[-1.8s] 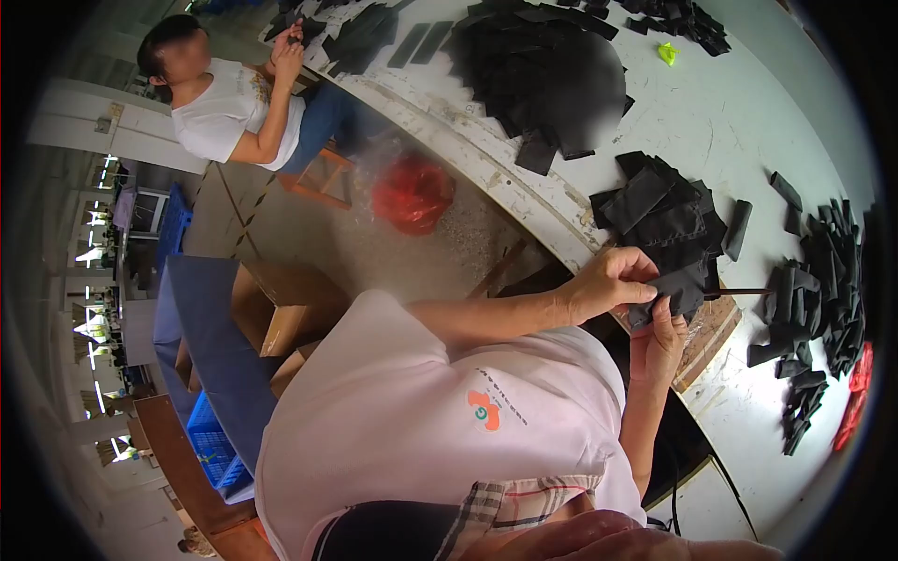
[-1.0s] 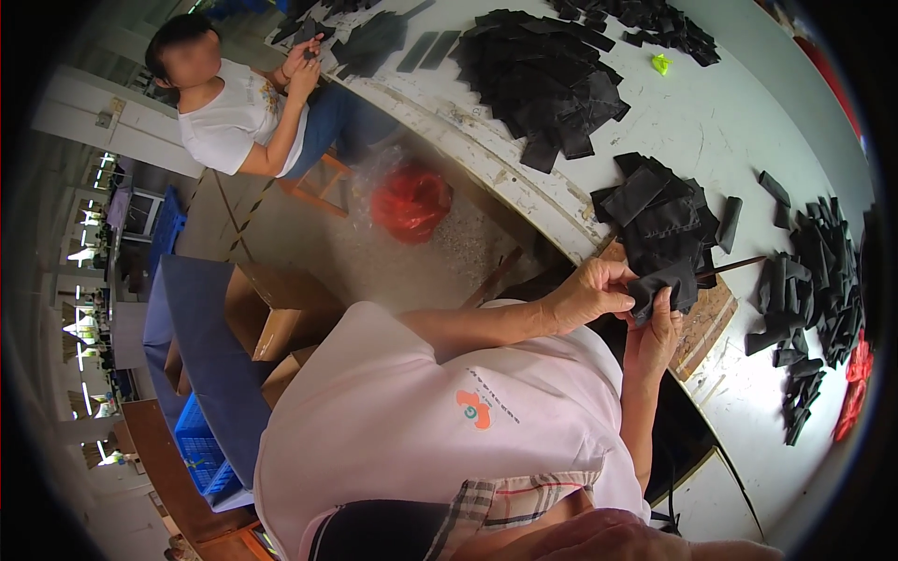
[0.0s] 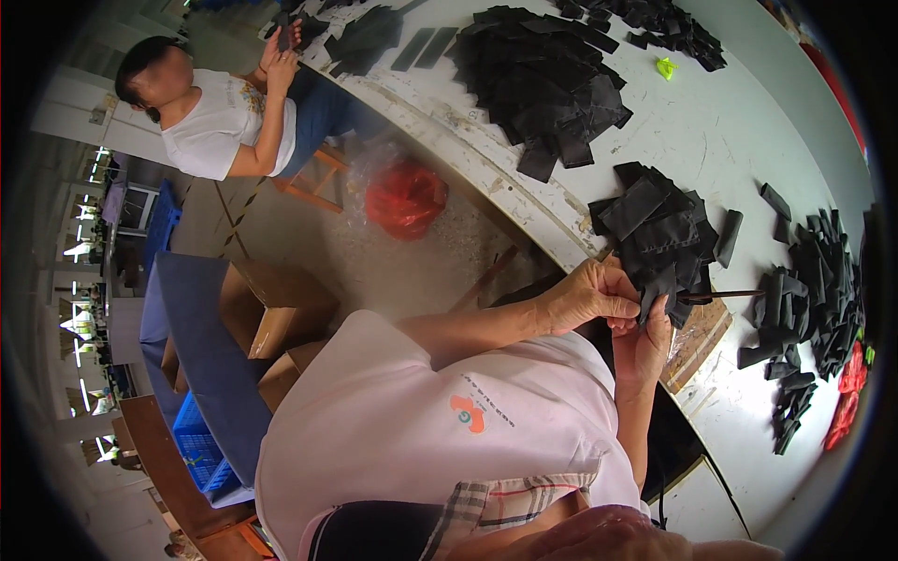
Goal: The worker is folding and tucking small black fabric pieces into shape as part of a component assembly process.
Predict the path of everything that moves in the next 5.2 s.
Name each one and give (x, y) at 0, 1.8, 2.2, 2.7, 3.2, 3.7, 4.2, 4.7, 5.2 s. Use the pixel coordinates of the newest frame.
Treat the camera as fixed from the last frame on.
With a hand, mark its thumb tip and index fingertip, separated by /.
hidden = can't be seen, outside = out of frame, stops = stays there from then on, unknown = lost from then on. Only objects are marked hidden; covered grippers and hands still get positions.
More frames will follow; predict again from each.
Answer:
black fabric sleeve: (657, 292) (654, 270) (624, 209) (554, 154) (552, 159) (553, 165) (547, 172) (551, 167) (551, 161)
left hand: (637, 308)/(632, 310) (639, 274)/(626, 278) (606, 219)/(597, 227) (522, 158)/(512, 161) (522, 164)/(514, 160) (522, 170)/(514, 165) (516, 174)/(510, 169) (516, 171)/(510, 165) (517, 167)/(511, 159)
right hand: (666, 295)/(647, 289) (659, 270)/(643, 279) (633, 277)/(620, 296) (604, 289)/(613, 293) (607, 287)/(614, 295) (606, 292)/(614, 298) (604, 292)/(613, 298) (605, 287)/(613, 293) (607, 282)/(614, 291)

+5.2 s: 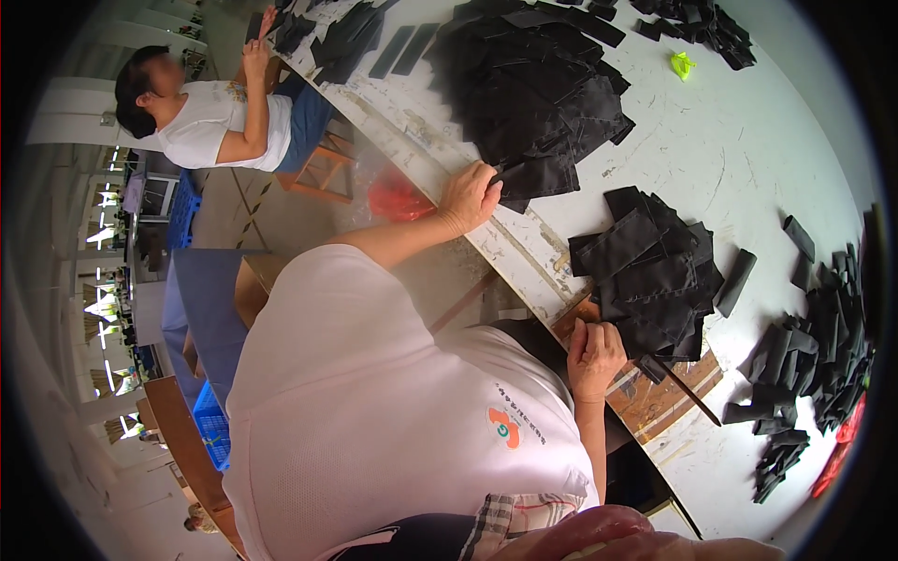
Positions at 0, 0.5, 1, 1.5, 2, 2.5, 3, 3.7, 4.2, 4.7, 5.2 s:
right hand: (583, 322)/(589, 333) (587, 321)/(591, 333) (589, 320)/(592, 332) (592, 317)/(595, 331) stops

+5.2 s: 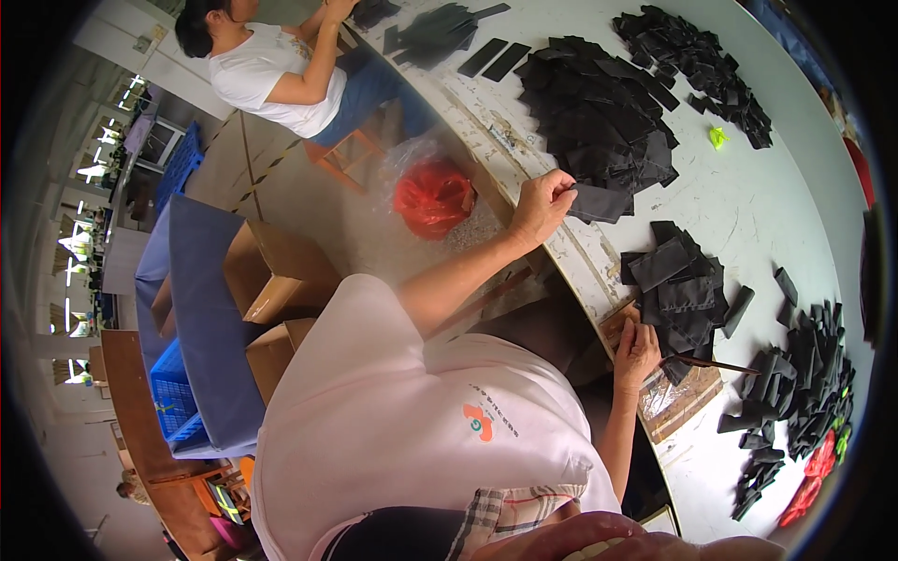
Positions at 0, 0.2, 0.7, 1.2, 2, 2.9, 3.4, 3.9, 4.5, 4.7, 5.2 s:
black fabric sleeve: (599, 203) (620, 209) (628, 290) (592, 345) (584, 350) (578, 356) (576, 358) (577, 361) (593, 357) stops
left hand: (575, 193)/(572, 187) (597, 198)/(594, 193) (612, 267)/(604, 268) (593, 324)/(588, 317) (589, 322)/(588, 338) (576, 337)/(581, 346) (579, 336)/(582, 345) (575, 344)/(582, 352) (591, 327)/(591, 340) (592, 335)/(592, 342) (590, 341)/(592, 343)
right hand: (632, 321)/(632, 332) (632, 322)/(632, 332) (627, 325)/(631, 336) (646, 340)/(644, 342) (599, 341)/(595, 352) (589, 345)/(589, 354) (588, 344)/(589, 352) (588, 349)/(589, 358) (604, 349)/(604, 356) (603, 352)/(602, 358) (597, 355)/(599, 358)

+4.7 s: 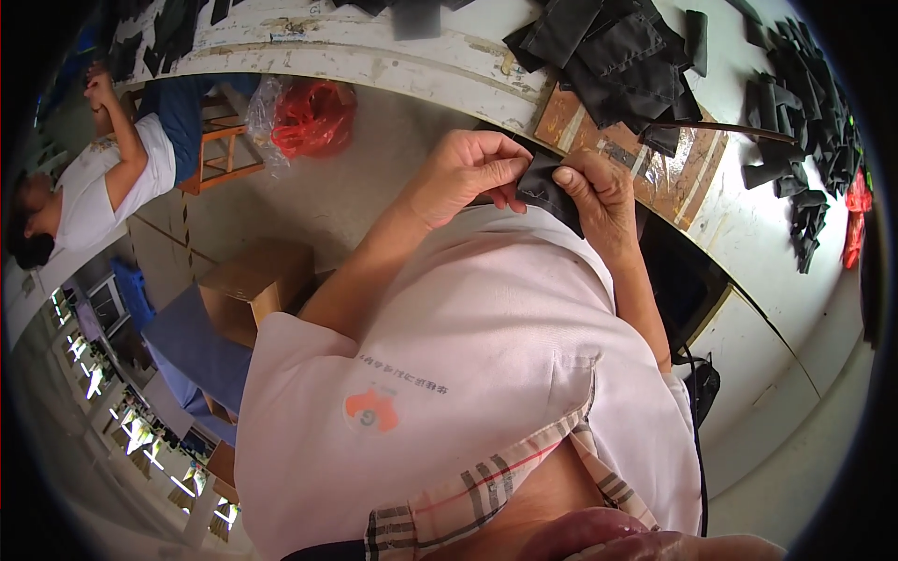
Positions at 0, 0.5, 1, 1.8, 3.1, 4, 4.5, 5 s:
black fabric sleeve: (546, 188) (543, 189) (535, 204) (526, 130) (560, 145) (696, 174) (721, 115) (724, 119)
left hand: (524, 162)/(533, 165) (526, 169)/(533, 167) (523, 183)/(532, 180) (519, 142)/(519, 139) (541, 176)/(561, 141) (694, 159)/(696, 140) (712, 80)/(733, 88) (726, 114)/(722, 86)
right hand: (553, 173)/(559, 176) (549, 178)/(556, 177) (542, 188)/(550, 185) (545, 159)/(544, 147) (580, 151)/(567, 153) (715, 181)/(699, 197) (749, 109)/(726, 123) (733, 110)/(714, 123)

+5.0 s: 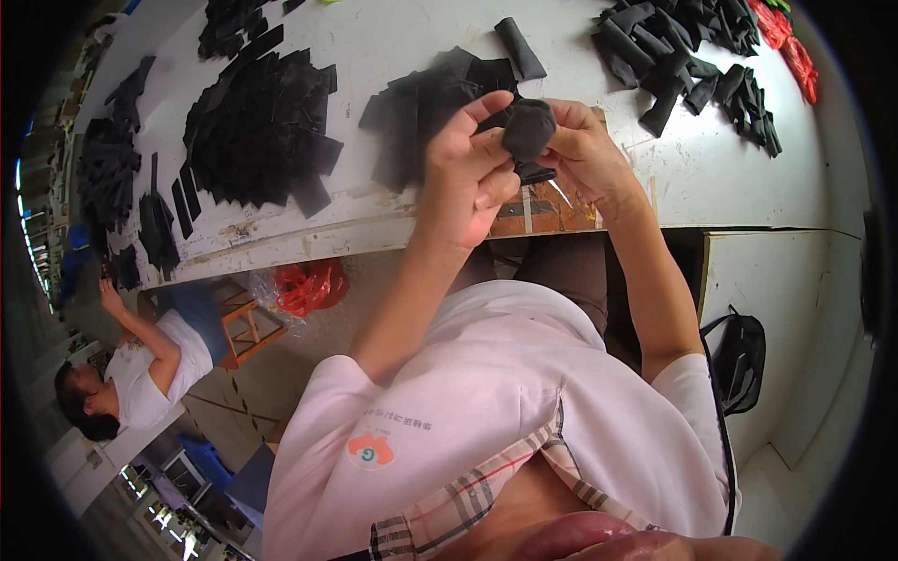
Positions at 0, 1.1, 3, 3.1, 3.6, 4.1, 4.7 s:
black fabric sleeve: (528, 129) (510, 120) hidden hidden hidden hidden hidden
black fabric sleeve: (398, 132) (398, 132) (418, 130) (414, 129) (412, 131) (442, 173) (468, 198)
left hand: (510, 132)/(508, 101) (527, 130)/(526, 111) (394, 141)/(391, 144) (398, 140)/(392, 148) (406, 141)/(393, 140) (452, 194)/(444, 182) (431, 202)/(436, 191)
right hand: (532, 111)/(531, 136) (514, 158)/(537, 153) (511, 191)/(504, 210) (490, 194)/(484, 216) (488, 203)/(481, 227) (474, 186)/(462, 173) (494, 192)/(476, 175)

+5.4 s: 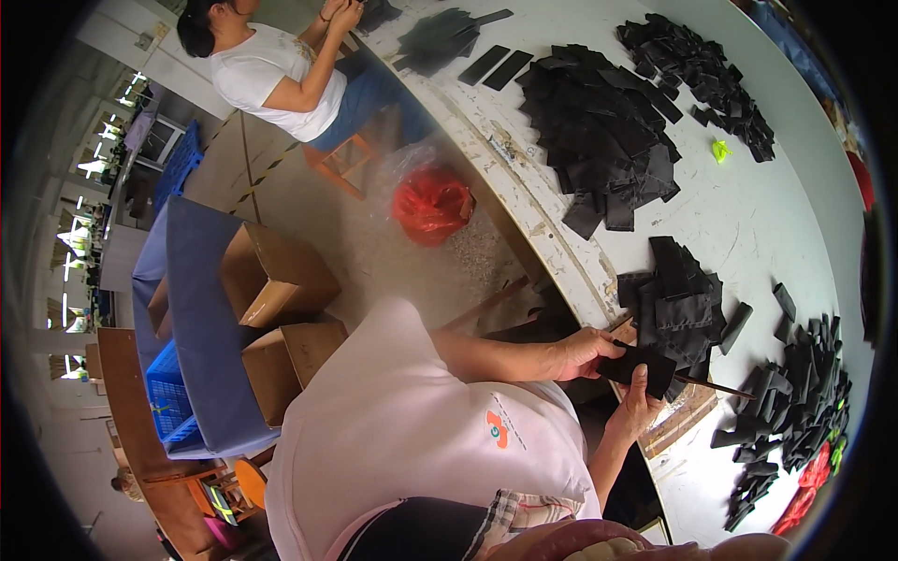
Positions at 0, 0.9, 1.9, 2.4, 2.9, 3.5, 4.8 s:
black fabric sleeve: (637, 369) (624, 363) (602, 377) (609, 374) (616, 359) (630, 360) (700, 414)
left hand: (625, 352)/(624, 350) (605, 348)/(604, 354) (603, 366)/(599, 369) (602, 361)/(603, 357) (608, 364)/(611, 362) (615, 366)/(626, 356) (702, 403)/(711, 402)
right hand: (643, 367)/(645, 360) (620, 360)/(617, 365) (604, 395)/(612, 384) (598, 389)/(622, 380) (614, 378)/(620, 371) (631, 382)/(624, 386) (720, 417)/(709, 417)

